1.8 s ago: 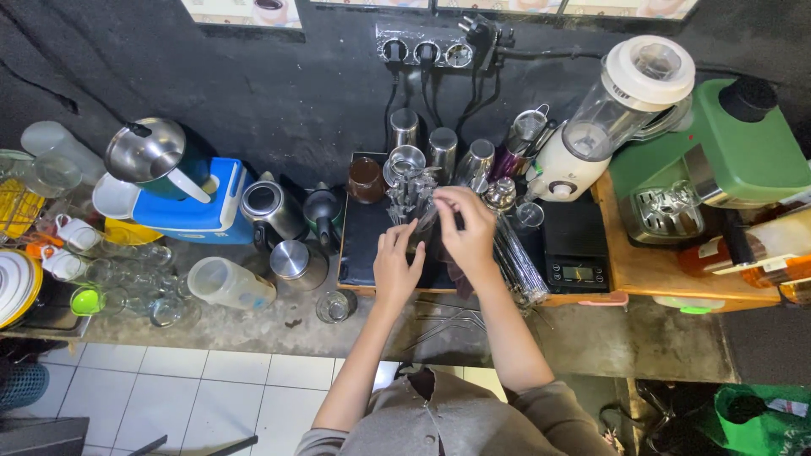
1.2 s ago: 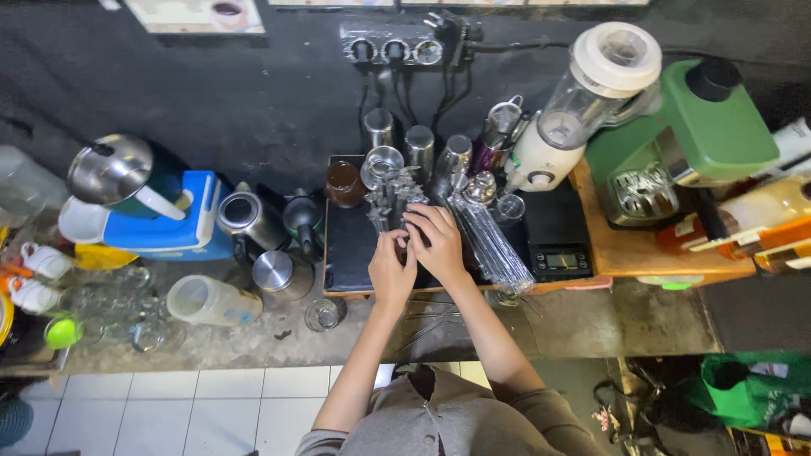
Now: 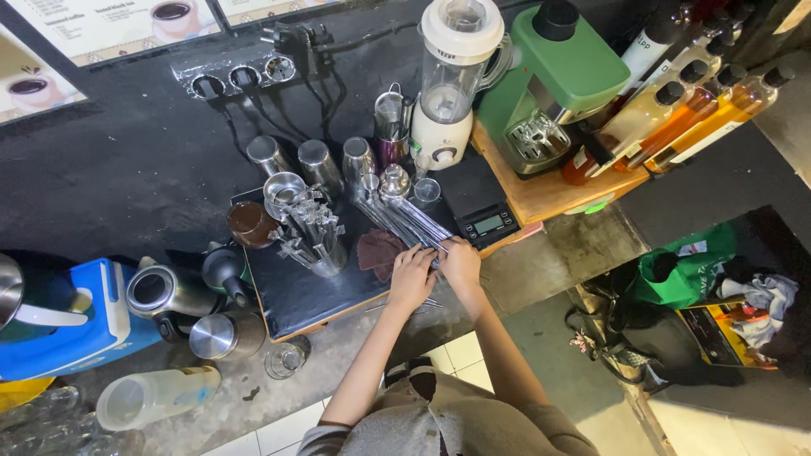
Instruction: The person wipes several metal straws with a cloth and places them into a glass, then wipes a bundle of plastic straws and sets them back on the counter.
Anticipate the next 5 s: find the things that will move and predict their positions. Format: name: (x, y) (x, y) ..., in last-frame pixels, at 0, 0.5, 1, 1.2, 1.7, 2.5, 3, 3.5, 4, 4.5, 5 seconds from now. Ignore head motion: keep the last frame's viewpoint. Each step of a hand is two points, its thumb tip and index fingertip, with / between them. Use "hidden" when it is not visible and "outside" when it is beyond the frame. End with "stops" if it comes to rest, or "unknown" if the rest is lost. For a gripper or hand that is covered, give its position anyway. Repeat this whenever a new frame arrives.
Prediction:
plastic-wrapped dark straw: (424, 224) (403, 226) (367, 250) (348, 251) (323, 238) hidden hidden hidden hidden hidden hidden
plastic-wrapped dark straw: hidden hidden hidden hidden hidden hidden hidden hidden (407, 228) (380, 233) (322, 264)
left hand: (434, 276)/(435, 253) (417, 257)/(398, 225) (355, 260)/(332, 237) (333, 271)/(295, 252) (322, 279)/(295, 254) (320, 274)/(313, 275) (405, 277)/(402, 262) (419, 278)/(417, 261) (418, 273)/(406, 243) (392, 258)/(366, 227) (321, 279)/(287, 255)
right hand: (440, 249)/(441, 244) (421, 248)/(422, 242) (392, 259)/(390, 253) (391, 245)/(392, 234) (348, 219)/(343, 211) (320, 262)/(317, 250) (416, 256)/(416, 249) (422, 260)/(425, 250) (422, 249)/(425, 245) (400, 255)/(398, 248) (351, 271)/(348, 265)

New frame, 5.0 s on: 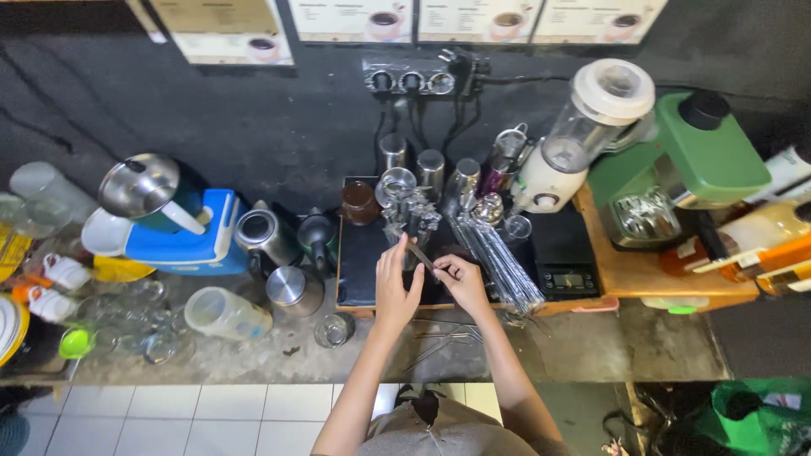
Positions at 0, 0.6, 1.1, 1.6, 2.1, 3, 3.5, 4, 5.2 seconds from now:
plastic-wrapped dark straw: (419, 255) (397, 239) hidden hidden hidden hidden hidden hidden hidden
plastic-wrapped dark straw: hidden hidden hidden hidden hidden (483, 252) (466, 247) (428, 248) hidden
left hand: (421, 266)/(403, 234) (403, 268)/(403, 251) (408, 254)/(408, 229) (419, 257)/(422, 240) (483, 281)/(490, 268) (484, 291)/(487, 272) (478, 262)/(463, 225) (432, 255)/(430, 233) (409, 246)/(404, 233)
right hand: (435, 272)/(435, 266) (411, 252)/(408, 240) (412, 257)/(411, 242) (428, 258)/(430, 244) (490, 278)/(492, 273) (497, 278)/(499, 277) (466, 286)/(466, 282) (434, 280)/(437, 276) (411, 268)/(413, 245)

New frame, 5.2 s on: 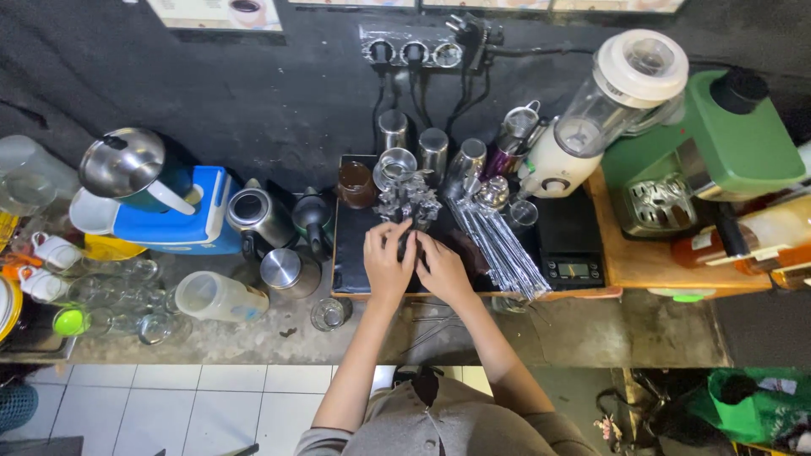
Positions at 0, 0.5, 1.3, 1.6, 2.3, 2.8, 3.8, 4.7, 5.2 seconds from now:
plastic-wrapped dark straw: hidden hidden (469, 225) (464, 222) (464, 222) (477, 215) (426, 225) hidden hidden
left hand: (412, 235)/(408, 222) (476, 266)/(480, 245) (458, 287)/(463, 271) (457, 289)/(462, 272) (468, 258)/(461, 236) (478, 213)/(478, 207) (416, 239)/(418, 231) (469, 261)/(473, 254) (481, 265)/(483, 257)
right hand: (414, 257)/(417, 233) (482, 258)/(480, 251) (471, 236)/(472, 238) (462, 237)/(469, 238) (471, 238)/(474, 239) (481, 234)/(487, 233) (422, 229)/(419, 219) (470, 249)/(470, 234) (493, 264)/(495, 263)

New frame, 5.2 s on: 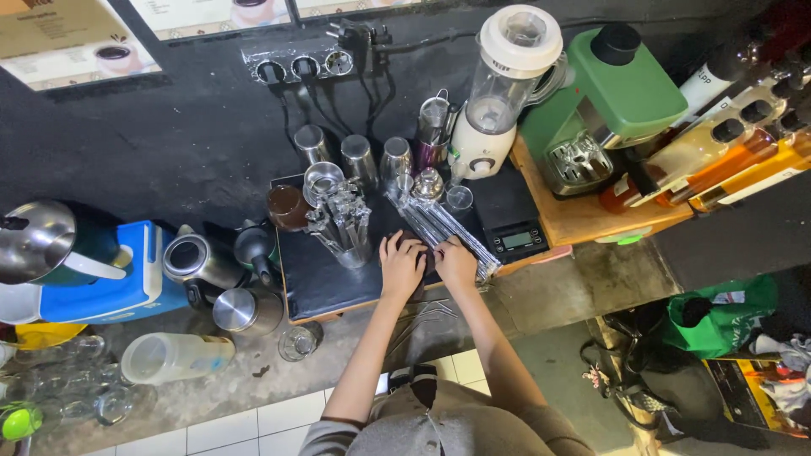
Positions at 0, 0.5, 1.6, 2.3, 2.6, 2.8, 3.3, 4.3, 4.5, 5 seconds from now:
plastic-wrapped dark straw: hidden (425, 232) (377, 238) (326, 250) (370, 229) (371, 229) (342, 234) hidden hidden hidden
plastic-wrapped dark straw: hidden hidden hidden hidden hidden hidden hidden (434, 233) (434, 230) (415, 229)
left hand: (423, 257)/(423, 249) (422, 261)/(422, 254) (378, 246)/(365, 219) (290, 262)/(262, 255) (326, 256)/(313, 243) (354, 257)/(340, 239) (358, 258)/(346, 245) (446, 276)/(450, 261) (446, 268)/(442, 242) (420, 247)/(397, 215)
right hand: (436, 253)/(438, 252) (435, 254)/(440, 254) (390, 256)/(392, 258) (383, 241)/(382, 242) (426, 209)/(427, 209) (398, 212)/(401, 209) (348, 235)/(351, 233) (455, 262)/(454, 255) (450, 256)/(454, 251) (429, 258)/(429, 254)

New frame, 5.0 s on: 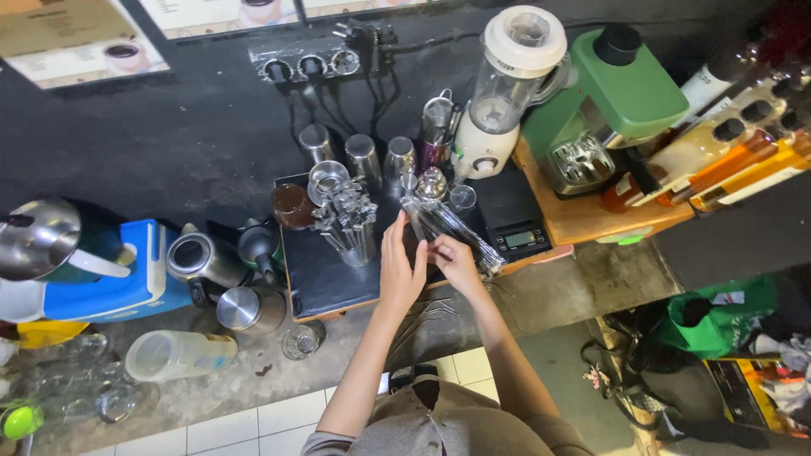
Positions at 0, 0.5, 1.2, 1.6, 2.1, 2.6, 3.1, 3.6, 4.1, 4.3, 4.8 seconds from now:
plastic-wrapped dark straw: (417, 225) (367, 244) (339, 237) hidden hidden hidden hidden hidden hidden hidden hidden
plastic-wrapped dark straw: hidden hidden hidden hidden hidden hidden (438, 233) (436, 220) (404, 241) (382, 241) (355, 232)
left hand: (423, 243)/(399, 211) (354, 255)/(346, 245) (333, 245)/(330, 234) (344, 246)/(339, 234) (424, 256)/(426, 247) (449, 271)/(451, 256) (447, 272)/(449, 255) (443, 251)/(433, 220) (388, 245)/(377, 224) (356, 250)/(339, 234) (354, 261)/(339, 245)
right hand: (431, 255)/(431, 251) (385, 254)/(381, 249) (348, 253)/(345, 241) (357, 257)/(351, 237) (434, 247)/(434, 242) (460, 261)/(461, 254) (459, 256)/(459, 251) (450, 245)/(451, 239) (425, 254)/(425, 247) (422, 248)/(424, 240) (383, 222)/(382, 214)

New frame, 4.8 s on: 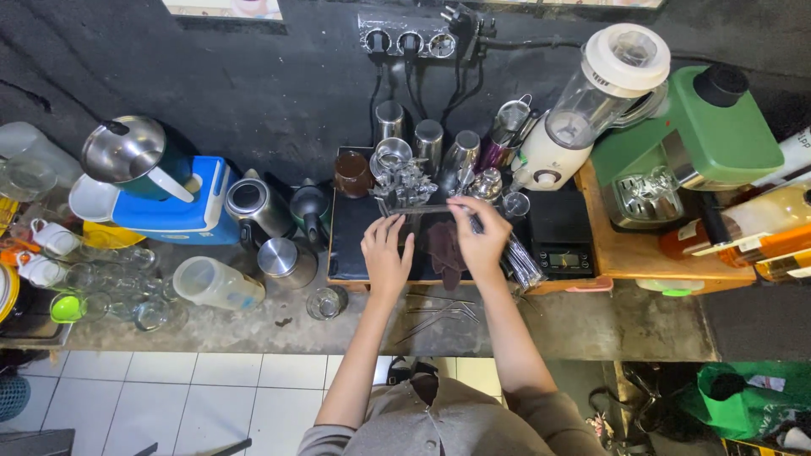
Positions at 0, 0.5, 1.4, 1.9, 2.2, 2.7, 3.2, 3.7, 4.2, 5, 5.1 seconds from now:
plastic-wrapped dark straw: (422, 209) (394, 210) hidden hidden hidden hidden hidden hidden hidden hidden hidden
plastic-wrapped dark straw: hidden hidden (480, 234) (482, 230) (460, 226) (427, 225) (413, 210) (384, 210) hidden hidden hidden
left hand: (411, 236)/(401, 218) (406, 241)/(395, 221) (483, 271)/(487, 259) (486, 249)/(479, 217) (464, 234)/(455, 205) (383, 215)/(382, 208) (387, 224)/(384, 222) (385, 224)/(379, 220) (475, 253)/(472, 248) (504, 277)/(511, 263) (502, 275)/(508, 255)
right hand: (454, 205)/(456, 198) (394, 209)/(389, 205) (495, 264)/(497, 258) (485, 258)/(488, 249) (463, 258)/(468, 252) (473, 235)/(477, 230) (444, 196)/(439, 192) (393, 218)/(393, 214) (476, 246)/(476, 234) (516, 271)/(520, 270) (514, 270)/(519, 268)

